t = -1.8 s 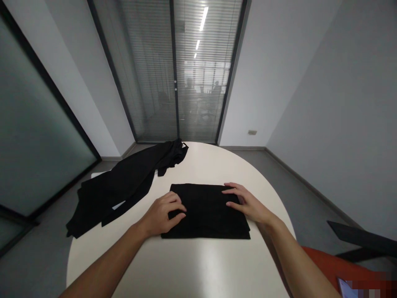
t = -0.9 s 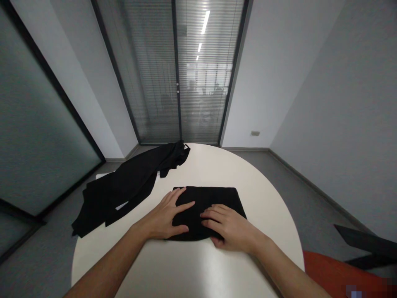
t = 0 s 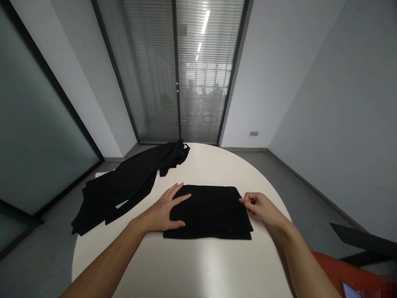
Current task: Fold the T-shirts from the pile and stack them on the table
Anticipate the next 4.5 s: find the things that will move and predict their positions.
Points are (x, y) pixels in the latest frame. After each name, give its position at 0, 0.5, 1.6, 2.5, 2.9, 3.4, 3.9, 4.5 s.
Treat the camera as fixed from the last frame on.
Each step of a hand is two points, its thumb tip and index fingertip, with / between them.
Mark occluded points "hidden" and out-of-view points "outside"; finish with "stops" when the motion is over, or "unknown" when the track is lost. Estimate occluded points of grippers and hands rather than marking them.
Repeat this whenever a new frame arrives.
folded plain black T-shirt: (207, 212) (207, 212) (203, 214) (209, 210) (213, 207) (215, 195) stops
left hand: (182, 224)/(190, 195) (183, 221)/(186, 190) (179, 209)/(179, 187) (190, 222)/(199, 210) (196, 233)/(205, 205) (190, 219)/(201, 204) (189, 212)/(192, 202) (197, 230)/(208, 208)
right hand: (237, 200)/(250, 208) (243, 217)/(254, 218) (234, 191)/(232, 190) (221, 182)/(224, 190) (222, 182)/(224, 184) (228, 177)/(232, 173) (227, 180)/(233, 176) (228, 180)/(232, 172)

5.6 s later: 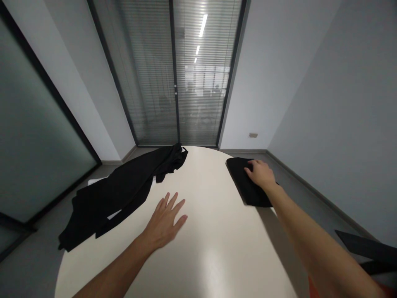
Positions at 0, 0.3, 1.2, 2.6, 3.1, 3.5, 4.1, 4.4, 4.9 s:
black Nike logo T-shirt: (119, 190) (119, 190) (119, 190) (138, 199) (138, 203) (138, 208) (137, 208) stops
left hand: (184, 216)/(185, 201) (184, 217)/(185, 201) (161, 192)/(160, 182) (182, 211)/(189, 195) (161, 196)/(171, 184) (179, 210)/(190, 199) (178, 212)/(187, 200) (178, 202)/(182, 204) (157, 189)/(153, 174)
right hand: (246, 169)/(249, 163) (235, 182)/(229, 174) (223, 183)/(224, 180) (198, 208)/(191, 210) (208, 198)/(205, 196) (202, 203)/(199, 200) (201, 206)/(195, 204) (203, 213)/(196, 196) (200, 204)/(196, 196)

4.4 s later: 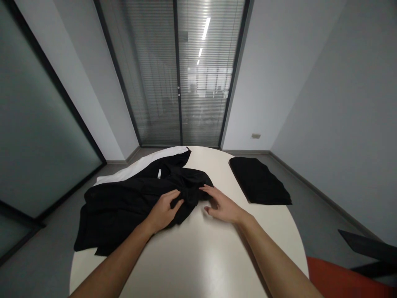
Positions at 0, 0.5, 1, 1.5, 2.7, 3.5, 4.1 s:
black Nike logo T-shirt: (143, 204) (142, 206) (143, 207) (154, 212) (161, 215) (171, 201) (174, 198)
left hand: (182, 197)/(185, 200) (162, 185)/(158, 171) (181, 204)/(181, 188) (174, 192)/(175, 176) (185, 213)/(193, 193) (165, 192)/(163, 172) (167, 196)/(169, 180)
right hand: (206, 209)/(199, 193) (202, 201)/(199, 193) (210, 188)/(206, 193) (206, 204)/(201, 202) (213, 202)/(206, 187) (229, 184)/(224, 171) (210, 204)/(209, 203)

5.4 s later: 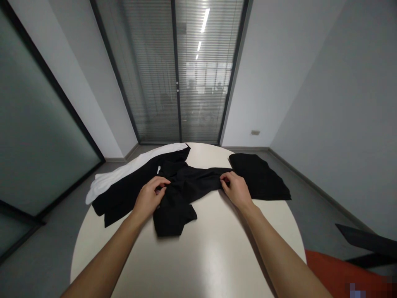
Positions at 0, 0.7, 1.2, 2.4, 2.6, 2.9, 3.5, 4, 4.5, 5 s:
black Nike logo T-shirt: (185, 189) (187, 184) (191, 185) (193, 189) (194, 189) (196, 188) (202, 220) (204, 234) (202, 237) (201, 240)
left hand: (169, 188)/(171, 185) (168, 187)/(171, 187) (165, 196)/(178, 194) (169, 191)/(173, 191) (173, 202)/(177, 191) (176, 216)/(181, 186) (167, 199)/(180, 201) (185, 214)/(185, 219) (177, 194)/(178, 185) (160, 196)/(161, 184)
right hand: (223, 181)/(220, 181) (222, 180)/(219, 177) (213, 192)/(209, 188) (219, 196)/(211, 188) (221, 183)/(216, 182) (230, 173)/(228, 172) (226, 191)/(221, 200) (217, 223)/(214, 219) (211, 205)/(207, 195) (230, 189)/(229, 184)

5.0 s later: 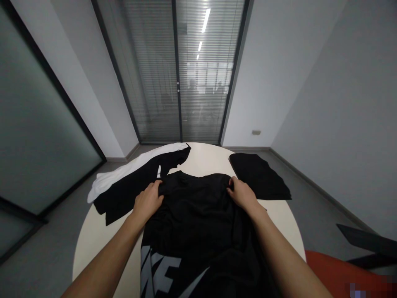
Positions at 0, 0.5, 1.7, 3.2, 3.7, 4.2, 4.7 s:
black Nike logo T-shirt: (200, 238) (199, 236) (199, 234) (201, 218) (202, 220) (204, 220) (200, 220)
left hand: (160, 195)/(161, 183) (158, 192)/(157, 183) (161, 182)/(155, 169) (165, 167)/(168, 151) (150, 154)/(146, 150) (177, 176)/(173, 169) (177, 187)/(176, 178)
right hand: (229, 188)/(229, 184) (232, 176)/(230, 170) (227, 178)/(227, 167) (232, 163)/(225, 149) (238, 167)/(241, 168) (241, 152)/(245, 151) unknown

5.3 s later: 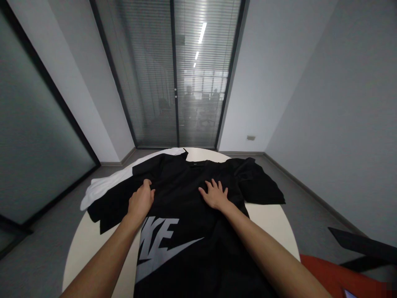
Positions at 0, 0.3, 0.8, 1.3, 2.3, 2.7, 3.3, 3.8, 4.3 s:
black Nike logo T-shirt: (195, 226) (200, 223) (201, 222) (200, 224) (205, 220) stops
left hand: (153, 189)/(151, 186) (159, 184)/(160, 178) (164, 189)/(159, 173) (163, 185)/(155, 176) (179, 198)/(178, 176) (184, 206)/(181, 179) (185, 211)/(188, 191) (172, 186)/(174, 186) (164, 190)/(164, 180)
right hand: (200, 187)/(206, 181) (201, 183)/(207, 175) (201, 185)/(201, 178) (191, 198)/(194, 186) (201, 193)/(199, 182) (188, 205)/(183, 197) (200, 193)/(197, 190) (184, 218)/(178, 196) (183, 230)/(179, 204)

